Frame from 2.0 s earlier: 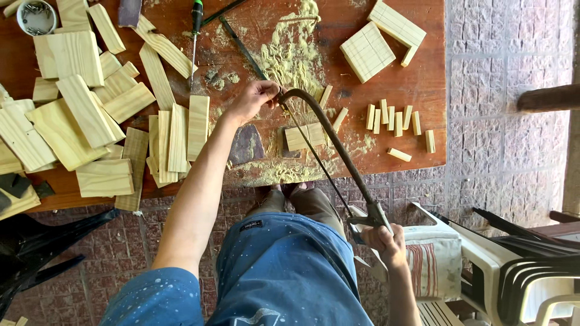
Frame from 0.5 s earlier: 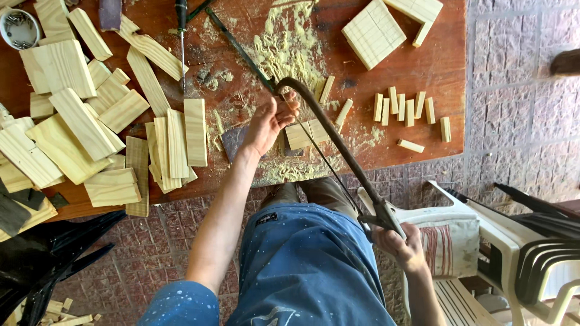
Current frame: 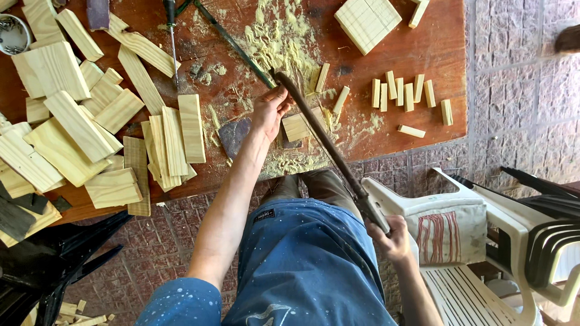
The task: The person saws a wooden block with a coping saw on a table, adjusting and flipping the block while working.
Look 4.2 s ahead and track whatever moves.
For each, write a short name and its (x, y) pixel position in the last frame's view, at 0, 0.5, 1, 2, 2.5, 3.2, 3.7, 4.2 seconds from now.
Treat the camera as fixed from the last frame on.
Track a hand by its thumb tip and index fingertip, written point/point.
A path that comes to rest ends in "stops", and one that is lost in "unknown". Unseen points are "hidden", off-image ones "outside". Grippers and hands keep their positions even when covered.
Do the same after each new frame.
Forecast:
rusty metal-framed hand saw: (330, 149) (331, 130) (329, 125) (328, 127) (323, 109) (329, 144) (336, 152) (333, 152)
left hand: (285, 86)/(289, 87) (294, 98)/(292, 99) (301, 99)/(296, 102) (300, 92)/(299, 103) (298, 92)/(297, 97) stops
right hand: (365, 225)/(374, 242) (345, 195)/(345, 214) (338, 186)/(337, 207) (343, 182)/(336, 210) (341, 179)/(340, 205) (352, 204)/(351, 227) (360, 211)/(360, 239) (354, 214)/(352, 239)

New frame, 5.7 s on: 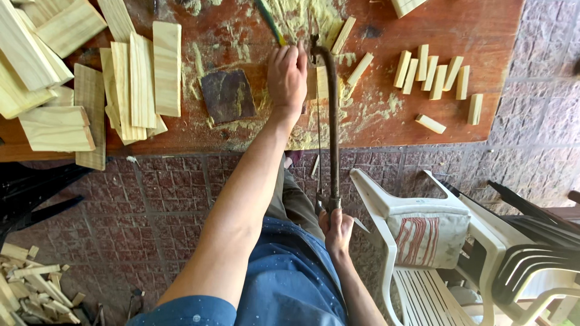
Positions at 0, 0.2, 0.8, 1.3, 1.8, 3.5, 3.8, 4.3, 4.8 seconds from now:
rusty metal-framed hand saw: (333, 134) (338, 132) (337, 129) (338, 134) (338, 121) (346, 123) (341, 84) (340, 85) (343, 119)
left hand: (303, 46)/(302, 57) (302, 47)/(300, 54) (301, 46)/(300, 54) (302, 48)/(301, 55) (302, 49)/(302, 56) (308, 44)/(304, 36) (306, 46)/(306, 53) (304, 44)/(305, 52) (308, 43)/(308, 36)
right hand: (338, 209)/(329, 233) (342, 209)/(331, 233) (344, 207)/(334, 232) (345, 213)/(335, 237) (342, 198)/(331, 222) (355, 206)/(344, 236) (349, 169)/(329, 188) (335, 174)/(324, 181) (351, 199)/(337, 226)

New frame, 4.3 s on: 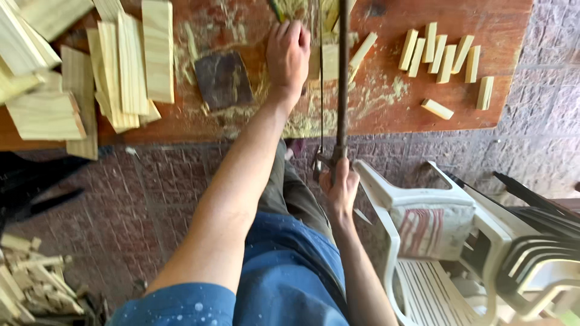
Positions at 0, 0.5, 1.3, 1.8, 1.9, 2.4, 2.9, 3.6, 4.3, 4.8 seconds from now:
rusty metal-framed hand saw: (343, 68) (345, 105) (347, 65) (348, 60) (346, 65) (345, 98) (348, 124) (342, 125) (349, 89) (348, 121)
small pine block with pencil lines: (316, 62) (318, 61) (321, 61) (322, 60) (322, 62) (319, 63) (321, 83) (321, 86) (321, 89) (323, 83)
left hand: (305, 25)/(306, 34) (308, 24)/(308, 16) (309, 25)/(310, 28) (309, 25)/(310, 36) (309, 24)/(310, 34) (307, 22)/(309, 18) (314, 48)/(313, 51) (311, 50)/(311, 56) stops
right hand: (336, 163)/(325, 171) (353, 189)/(338, 218) (351, 135)/(333, 165) (348, 134)/(328, 158) (347, 140)/(325, 158) (338, 175)/(328, 202) (349, 206)/(337, 231) (347, 204)/(336, 227) (351, 179)/(338, 205) (352, 203)/(341, 229)

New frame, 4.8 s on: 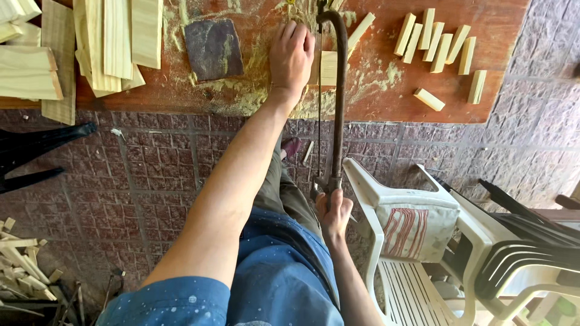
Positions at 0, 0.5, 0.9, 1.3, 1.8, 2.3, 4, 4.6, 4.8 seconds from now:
rusty metal-framed hand saw: (339, 107) (340, 72) (338, 96) (342, 90) (340, 91) (343, 86) (343, 96) stops
left hand: (308, 34)/(307, 39) (308, 32)/(308, 38) (306, 32)/(306, 38) (308, 33)/(308, 38) (311, 25)/(311, 24) (312, 29)/(311, 26) (311, 23)/(312, 17) (310, 25)/(311, 21) (311, 22)/(313, 15)
right hand: (337, 190)/(325, 218) (335, 165)/(321, 189) (338, 184)/(324, 211) (338, 179)/(324, 202) (337, 175)/(316, 188) (338, 163)/(321, 182) (339, 181)/(323, 207) (333, 175)/(318, 200) (336, 181)/(321, 201)

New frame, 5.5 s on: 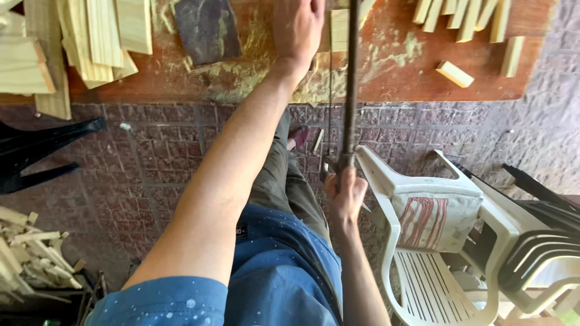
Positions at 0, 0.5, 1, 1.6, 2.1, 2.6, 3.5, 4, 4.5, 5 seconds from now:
rusty metal-framed hand saw: (351, 72) (354, 55) (356, 89) (351, 70) (357, 50) (355, 69) (369, 62) (368, 48) (350, 63) (346, 64)
right hand: (352, 168)/(337, 198) (339, 150)/(346, 148) (356, 178)/(340, 205) (355, 165)/(340, 193) (354, 132)/(335, 159) (348, 152)/(327, 179) (366, 176)/(343, 199) (372, 162)/(351, 194) (362, 167)/(345, 198) (354, 165)/(338, 197)

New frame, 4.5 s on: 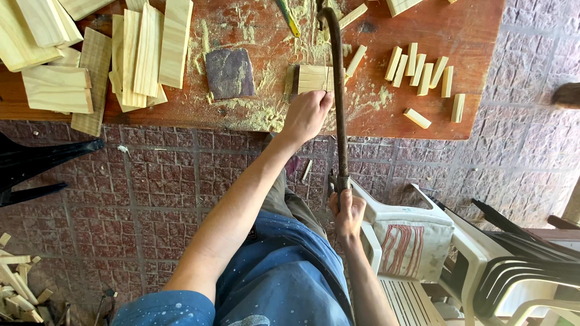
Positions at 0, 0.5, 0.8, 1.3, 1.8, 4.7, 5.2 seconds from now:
rusty metal-framed hand saw: (340, 105) (337, 105) (331, 105) (349, 91) (346, 84) (347, 102) (341, 118)
left hand: (332, 93)/(325, 114) (331, 99)/(322, 117) (329, 101)/(322, 117) (317, 53)/(312, 64) (318, 42)/(314, 46) (313, 52)/(320, 37) (318, 55)/(319, 43)
right hand: (349, 187)/(334, 214) (342, 185)/(328, 213) (340, 184)/(327, 213) (349, 171)/(333, 195) (340, 164)/(325, 189) (341, 175)/(325, 197) (337, 193)/(320, 215)

